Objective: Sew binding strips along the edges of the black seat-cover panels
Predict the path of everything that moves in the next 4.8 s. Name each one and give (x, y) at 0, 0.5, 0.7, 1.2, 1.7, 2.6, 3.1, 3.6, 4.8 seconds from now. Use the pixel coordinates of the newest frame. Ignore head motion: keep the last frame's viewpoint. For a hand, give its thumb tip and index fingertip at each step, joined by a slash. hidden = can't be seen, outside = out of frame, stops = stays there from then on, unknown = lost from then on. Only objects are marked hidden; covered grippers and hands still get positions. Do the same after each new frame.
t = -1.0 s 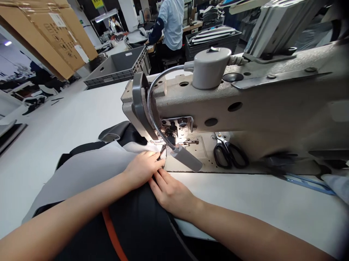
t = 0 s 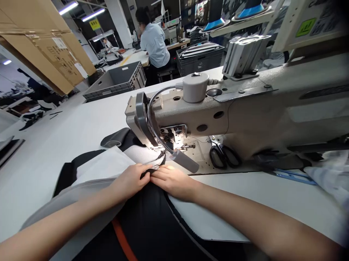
black and grey seat cover with orange stripe and white lining: (123, 207) (125, 207) (120, 197) (118, 191) (120, 183) (127, 205) (128, 211) (130, 206) (131, 212)
left hand: (148, 173)/(155, 171) (152, 173)/(159, 167) (146, 159)/(153, 159) (152, 176)/(160, 167) (153, 181)/(161, 164) (158, 170)/(164, 171) (155, 175)/(159, 173) (156, 167)/(162, 164) (163, 173)/(163, 169)
right hand: (157, 181)/(150, 181) (169, 169)/(165, 165) (149, 188)/(148, 188) (166, 175)/(159, 174) (172, 176)/(167, 171) (169, 193)/(162, 193) (169, 187)/(161, 188) (173, 182)/(163, 183) (180, 182)/(170, 183)

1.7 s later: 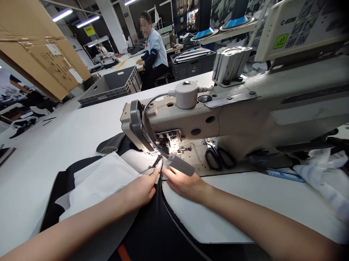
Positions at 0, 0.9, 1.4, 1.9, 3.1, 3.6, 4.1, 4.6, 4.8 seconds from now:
black and grey seat cover with orange stripe and white lining: (117, 190) (124, 213) (126, 218) (128, 213) (129, 219) (128, 223) (128, 212) (130, 209) (130, 208)
left hand: (151, 185)/(159, 168) (156, 174)/(162, 175) (153, 180)/(157, 178) (154, 172)/(160, 168) (161, 177)/(161, 173) (150, 191)/(156, 173) (151, 174)/(158, 170) (153, 173)/(160, 175) (155, 171)/(161, 174)
right hand: (170, 180)/(165, 175) (167, 197)/(160, 198) (167, 192)/(159, 193) (171, 186)/(161, 188) (178, 186)/(168, 187) (178, 188)/(167, 194) (180, 183)/(165, 186) (179, 183)/(165, 188) (177, 182)/(163, 187)

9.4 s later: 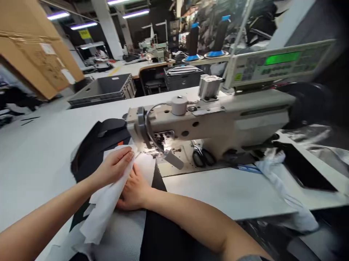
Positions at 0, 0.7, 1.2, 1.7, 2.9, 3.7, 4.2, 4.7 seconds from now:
black and grey seat cover with orange stripe and white lining: (120, 188) (125, 192) (129, 195) (125, 201) (131, 192) (131, 198) (131, 194) (130, 197)

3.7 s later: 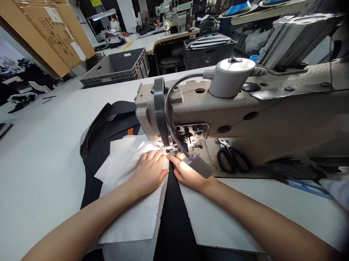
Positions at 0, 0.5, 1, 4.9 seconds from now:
black and grey seat cover with orange stripe and white lining: (134, 196) (134, 192) (133, 199) (157, 180)
left hand: (166, 168)/(166, 160) (166, 183)/(165, 167) (159, 171)/(169, 171) (198, 213)/(194, 202)
right hand: (176, 166)/(169, 157) (190, 213)/(176, 195) (167, 228)/(153, 221) unknown

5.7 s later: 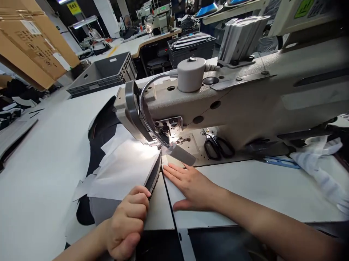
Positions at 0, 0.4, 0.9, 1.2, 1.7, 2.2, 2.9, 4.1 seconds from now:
black and grey seat cover with orange stripe and white lining: (120, 178) (123, 178) (127, 192) (125, 194) (125, 195) (127, 194) (128, 198) (127, 192)
grey binding strip with black edge: (176, 225) (171, 222) (167, 222) (166, 220) (166, 220) (173, 219) hidden hidden
left hand: (141, 235)/(134, 238) (155, 241)/(145, 244) (148, 179)/(153, 161) (145, 172)/(151, 161) (143, 172)/(152, 161) (153, 167)/(157, 166) (147, 173)/(154, 161) (148, 180)/(155, 161)
right hand: (171, 207)/(162, 172) (166, 200)/(160, 169) (162, 192)/(157, 168) (161, 192)/(157, 168) (163, 188)/(164, 171) (165, 224)/(150, 206) (154, 214)/(145, 203) (155, 202)/(146, 188)

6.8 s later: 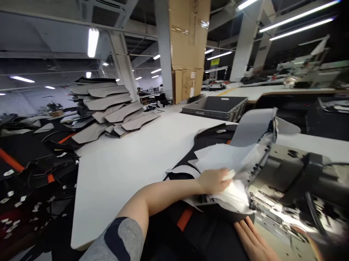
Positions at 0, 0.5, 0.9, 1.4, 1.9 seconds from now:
black and grey seat cover with orange stripe and white lining: (213, 192) (210, 198) (215, 197) (219, 195) (216, 193)
left hand: (230, 179)/(225, 174) (235, 202)/(230, 200) (238, 196)/(236, 201) (240, 199)/(240, 207) (243, 202)/(244, 208)

